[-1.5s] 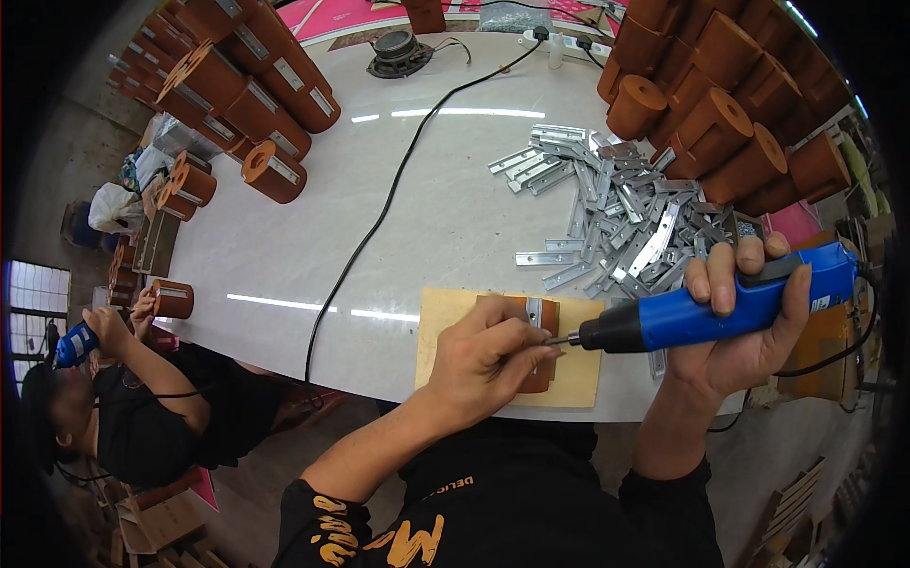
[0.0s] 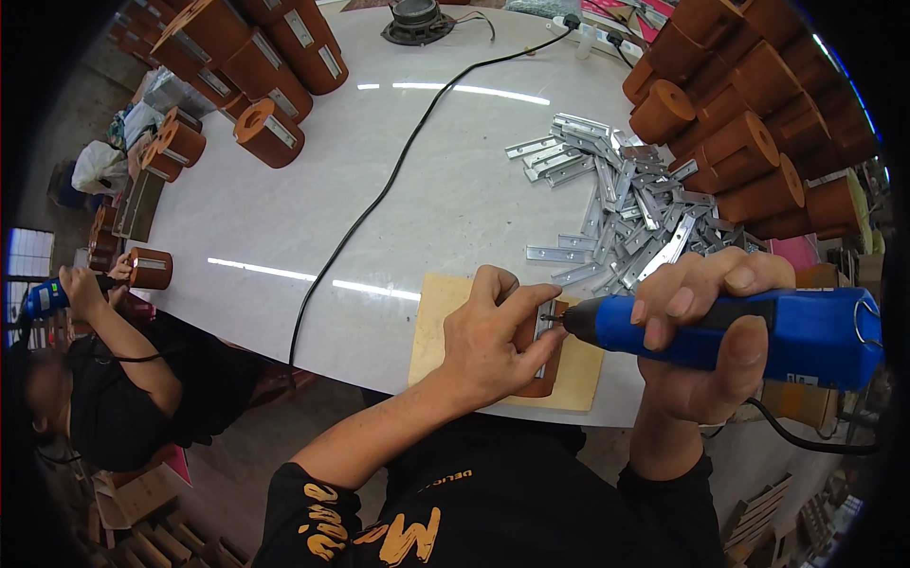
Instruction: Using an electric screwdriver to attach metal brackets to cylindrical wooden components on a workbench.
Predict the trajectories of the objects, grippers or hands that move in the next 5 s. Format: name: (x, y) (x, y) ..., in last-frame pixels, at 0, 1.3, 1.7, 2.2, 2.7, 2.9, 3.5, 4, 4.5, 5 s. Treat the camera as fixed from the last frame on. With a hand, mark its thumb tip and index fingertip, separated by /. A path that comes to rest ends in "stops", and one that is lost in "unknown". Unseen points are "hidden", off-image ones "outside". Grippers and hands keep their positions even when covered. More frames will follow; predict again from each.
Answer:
blue electric screwdriver: (718, 329) (709, 375) (741, 370) (741, 377) (741, 381) (734, 396) (729, 391) (719, 398) (704, 395) (697, 406)
left hand: (547, 337)/(553, 289) (426, 282)/(527, 289) (534, 360)/(541, 338) (531, 359)/(530, 355) (536, 367)/(539, 355) (551, 378)/(549, 356) (547, 366)/(543, 354) (546, 361)/(539, 350) (544, 360)/(539, 348) (543, 365)/(541, 335)
right hand: (754, 354)/(747, 264) (791, 397)/(778, 310) (839, 385)/(828, 330) (837, 389)/(826, 334) (825, 392)/(815, 332) (803, 411)/(797, 343) (777, 405)/(772, 325) (761, 435)/(759, 318) (744, 437)/(746, 309) (716, 446)/(731, 330)

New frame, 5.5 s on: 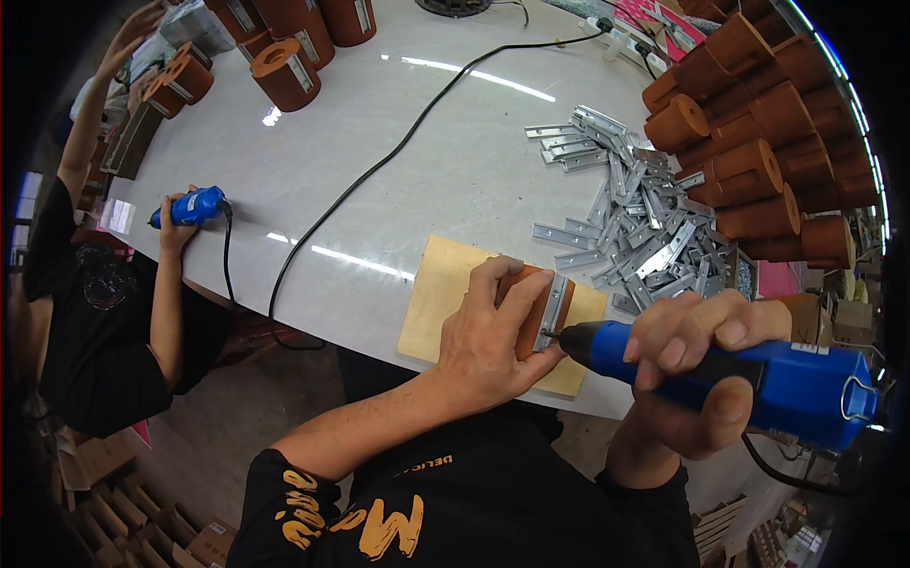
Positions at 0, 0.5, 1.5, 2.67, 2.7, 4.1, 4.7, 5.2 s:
blue electric screwdriver: (718, 372) (749, 378) (665, 360) (734, 394) (734, 394) (609, 368) (665, 372) (644, 345)
brown wooden cylinder with brackets: (537, 315) (528, 313) (439, 203) (330, 65) stops
brown grooved wooden cylinder: (738, 45) (738, 45) (738, 45) (734, 43) (731, 40) (538, 303) (538, 314) (538, 314)
silver metal bracket: (560, 236) (560, 236) (560, 236) (560, 236) (560, 236) (560, 236) (564, 236) (580, 246)
left hand: (545, 347)/(548, 271) (540, 337)/(497, 252) (439, 247)/(386, 193) (730, 65)/outside (733, 65)/(714, 0) (541, 360)/(515, 240) (544, 239)/(541, 216) (581, 252)/(580, 222)
right hand: (735, 411)/(736, 325) (793, 394)/(791, 336) (650, 364)/(650, 320) (718, 392)/(721, 363) (717, 392)/(720, 365) (586, 377)/(581, 339) (647, 376)/(644, 337) (626, 356)/(615, 317)

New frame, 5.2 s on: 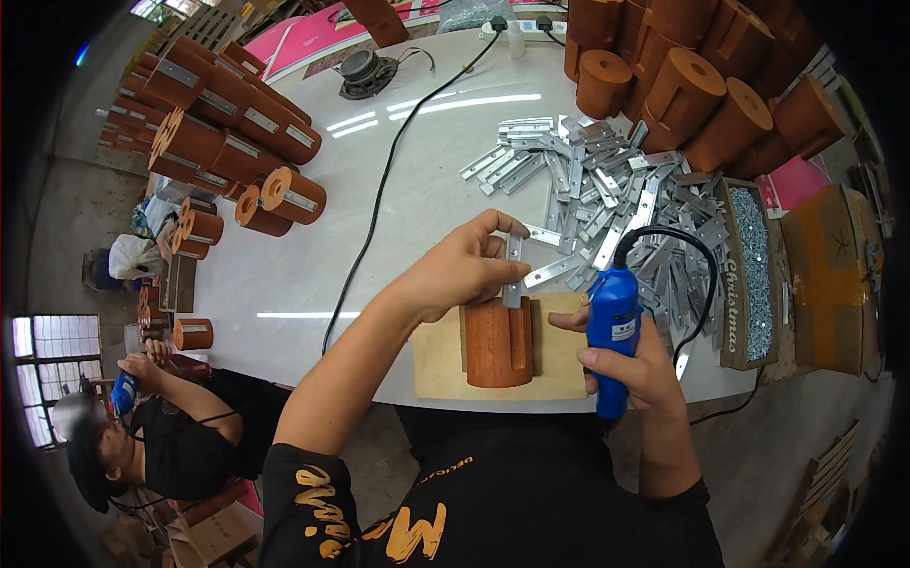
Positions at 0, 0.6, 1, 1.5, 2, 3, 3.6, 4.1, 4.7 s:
blue electric screwdriver: (613, 338) (587, 359) (588, 359) (722, 334) (664, 297) (688, 303) (674, 287) (645, 277) (591, 299)
silver metal bracket: (513, 270) (513, 277) (521, 338) (489, 343) (489, 343) (489, 343) (496, 334) stops
left hand: (524, 272)/(521, 241) (522, 273)/(509, 246) (514, 391)/(519, 297) (500, 369)/(480, 267) (383, 269)/(492, 256) (510, 344)/(507, 336) (528, 347)/(506, 285) (516, 329)/(504, 289) (521, 331)/(503, 293)
right hand: (588, 356)/(579, 319) (561, 379)/(551, 341) (562, 377)/(555, 342) (773, 318)/(758, 272) (777, 271)/(737, 203) (809, 271)/(772, 199) (712, 258)/(691, 188) (618, 253)/(629, 198) (508, 297)/(536, 227)

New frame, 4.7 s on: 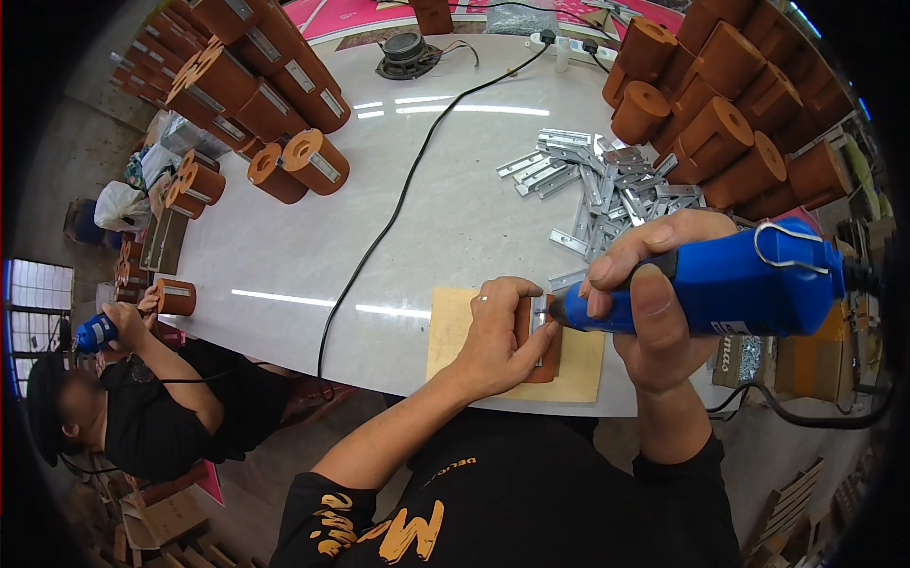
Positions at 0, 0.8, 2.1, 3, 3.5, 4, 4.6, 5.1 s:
blue electric screwdriver: (700, 288) (704, 287) (736, 287) (706, 283) (711, 280) (697, 282) (694, 288) (697, 296)
left hand: (549, 330)/(538, 291) (546, 337)/(545, 291) (547, 325)/(555, 317) (549, 325)/(548, 303) (546, 316)/(544, 308) (547, 318)/(544, 307) (551, 320)/(551, 301) (544, 317)/(542, 308)
right hand: (634, 279)/(654, 225) (682, 282)/(682, 235) (794, 264)/(776, 222) (718, 259)/(719, 223) (738, 253)/(730, 214) (718, 258)/(714, 214) (715, 270)/(712, 222) (733, 287)/(729, 228)

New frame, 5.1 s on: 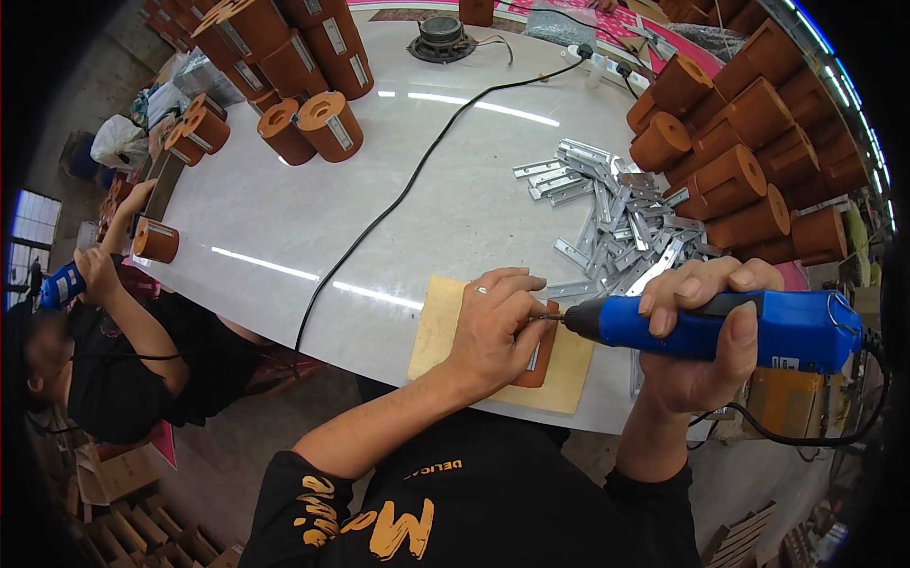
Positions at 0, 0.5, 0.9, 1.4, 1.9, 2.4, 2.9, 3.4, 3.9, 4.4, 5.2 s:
blue electric screwdriver: (711, 324) (706, 317) (696, 314) (693, 336) (682, 334) (698, 332) (724, 339) (723, 344) (724, 349) (718, 325) (692, 333)
left hand: (540, 322)/(541, 313) (541, 325)/(541, 314) (542, 326)/(543, 312) (542, 324)/(546, 313) (542, 327)/(547, 313) (546, 325)/(549, 308) (530, 310)/(536, 297) (531, 290)/(543, 312) (536, 298)/(550, 322) (546, 341)/(548, 317) (542, 328)/(547, 312)
right hand: (745, 321)/(748, 268) (732, 303)/(731, 256) (724, 303)/(725, 252) (735, 342)/(739, 283) (724, 347)/(727, 283) (752, 342)/(750, 279) (809, 352)/(798, 301) (813, 361)/(803, 312) (814, 369)/(807, 312) (788, 322)/(775, 272) (728, 347)/(734, 285)

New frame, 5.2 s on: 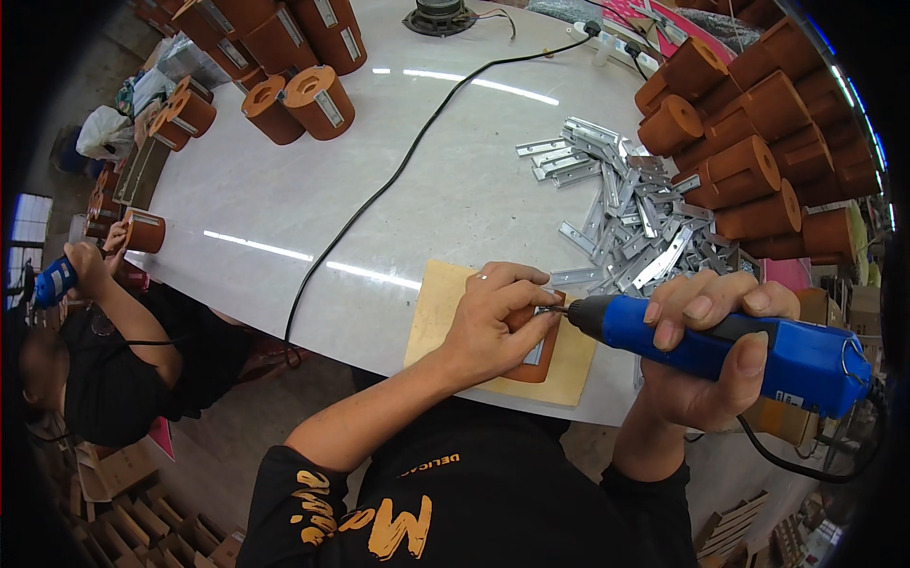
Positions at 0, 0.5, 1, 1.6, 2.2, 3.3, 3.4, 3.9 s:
blue electric screwdriver: (718, 344) (700, 344) (683, 333) (699, 338) (803, 383) (823, 391) (789, 371) (735, 348)
left hand: (545, 318)/(551, 302) (539, 318)/(549, 304) (548, 321)/(551, 289) (544, 324)/(541, 288) (523, 322)/(522, 273) (609, 321)/(615, 300) (615, 316)/(629, 325) (512, 339)/(519, 348)
right hand: (756, 363)/(763, 293) (732, 382)/(750, 292) (722, 374)/(733, 283) (669, 349)/(693, 271) (823, 361)/(823, 365) (867, 405)/(863, 385) (858, 376)/(854, 352) (823, 335)/(813, 305)

